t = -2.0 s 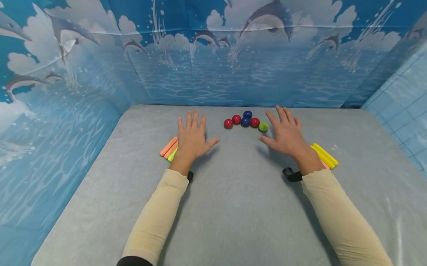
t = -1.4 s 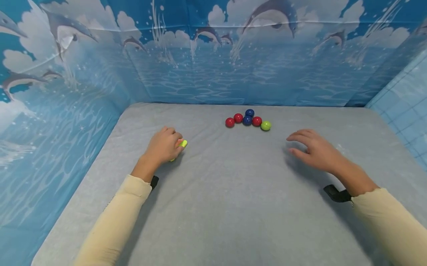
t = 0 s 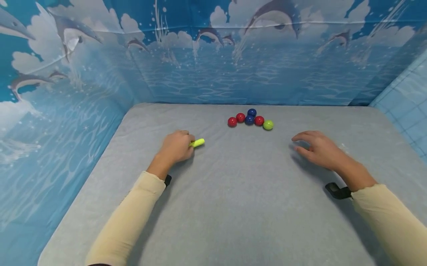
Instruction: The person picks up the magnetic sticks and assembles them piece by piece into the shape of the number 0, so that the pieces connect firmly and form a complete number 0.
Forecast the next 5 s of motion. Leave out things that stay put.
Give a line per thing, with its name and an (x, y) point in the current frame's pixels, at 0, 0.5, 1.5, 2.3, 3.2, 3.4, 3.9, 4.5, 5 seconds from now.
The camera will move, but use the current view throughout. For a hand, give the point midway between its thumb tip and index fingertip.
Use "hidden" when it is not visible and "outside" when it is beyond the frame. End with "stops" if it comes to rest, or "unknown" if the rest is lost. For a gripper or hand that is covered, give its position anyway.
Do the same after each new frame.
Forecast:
lime green magnetic stick: (195, 144) (221, 139) (240, 142) (249, 141) (249, 142) (249, 142) (249, 142) (239, 140) (238, 135)
lime green magnetic ball: (268, 125) (268, 125) (268, 125) (268, 124) (269, 132) (267, 133) (267, 134) (261, 137) (261, 136)
left hand: (200, 144) (227, 139) (244, 142) (252, 142) unknown
right hand: (301, 145) (290, 142) (280, 126) (274, 122) (273, 132) (272, 133) (272, 134) (266, 137) (266, 137)

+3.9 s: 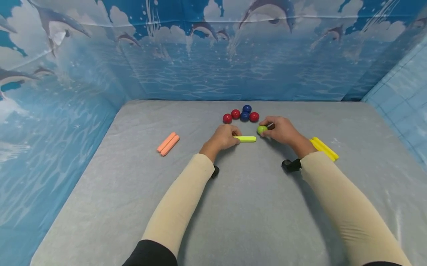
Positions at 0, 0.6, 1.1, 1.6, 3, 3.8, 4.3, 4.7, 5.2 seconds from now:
lime green magnetic stick: (245, 139) (235, 137) (233, 132) stops
lime green magnetic ball: (262, 131) (257, 134) (256, 133) (254, 130) stops
red magnetic ball: (227, 118) (227, 118) (227, 118) (227, 118) (227, 118) (227, 118) (224, 122) (221, 122) (215, 123)
left hand: (247, 139) (237, 137) (236, 133) (235, 130) (240, 129) (227, 117) (232, 120) (229, 122) (224, 123)
right hand: (267, 131) (262, 134) (262, 133) (259, 130) stops

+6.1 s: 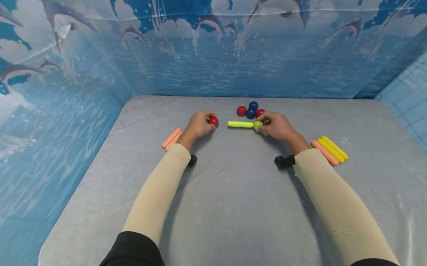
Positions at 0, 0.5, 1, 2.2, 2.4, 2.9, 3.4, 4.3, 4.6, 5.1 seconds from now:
red magnetic ball: (213, 122) (217, 124) (220, 125) stops
peach magnetic stick: (173, 141) (173, 141) (173, 141) (173, 141) (173, 141) (176, 143) (178, 145) (184, 151) (197, 147) (215, 138)
left hand: (222, 122) (226, 124) (228, 124) (230, 123) (222, 122) (190, 134) (190, 139) (198, 143) (209, 138) (223, 129)

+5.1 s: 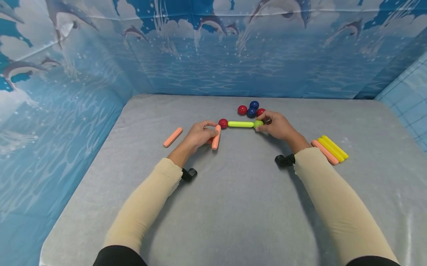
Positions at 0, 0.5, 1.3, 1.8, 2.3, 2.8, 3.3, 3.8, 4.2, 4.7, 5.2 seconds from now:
left hand: (225, 128) (229, 128) (226, 130) (222, 127) (224, 123) (228, 123) (232, 122) stops
right hand: (263, 126) (263, 126) (264, 127) (263, 126) (264, 126) (263, 127) (264, 126) (268, 118) (270, 115) (272, 114) (265, 116)

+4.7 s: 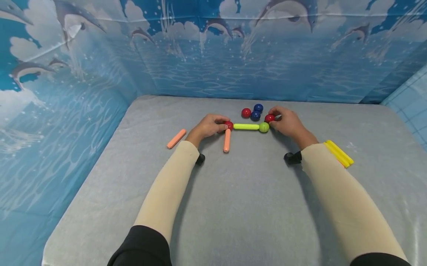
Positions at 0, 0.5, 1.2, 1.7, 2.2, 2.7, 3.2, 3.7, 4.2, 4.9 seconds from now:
red magnetic ball: (270, 119) (265, 118) (237, 158) (230, 159) (227, 157) stops
right hand: (276, 118) (270, 119) (242, 159) (236, 159) (234, 158) (233, 159) (231, 160) (230, 159) (255, 135) (267, 129)

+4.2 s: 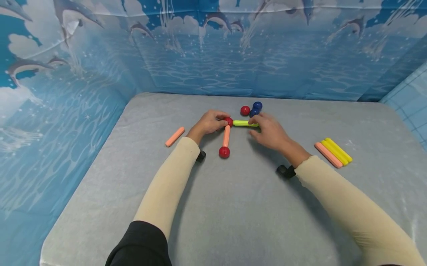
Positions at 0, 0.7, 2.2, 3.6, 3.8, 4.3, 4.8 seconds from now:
peach magnetic stick: (175, 137) (175, 137) (175, 137) (204, 163) (216, 170) (225, 171) (225, 169)
left hand: (235, 120) (235, 120) (187, 130) (215, 154) (226, 160) (232, 162) (232, 160)
right hand: (255, 129) (266, 123) stops

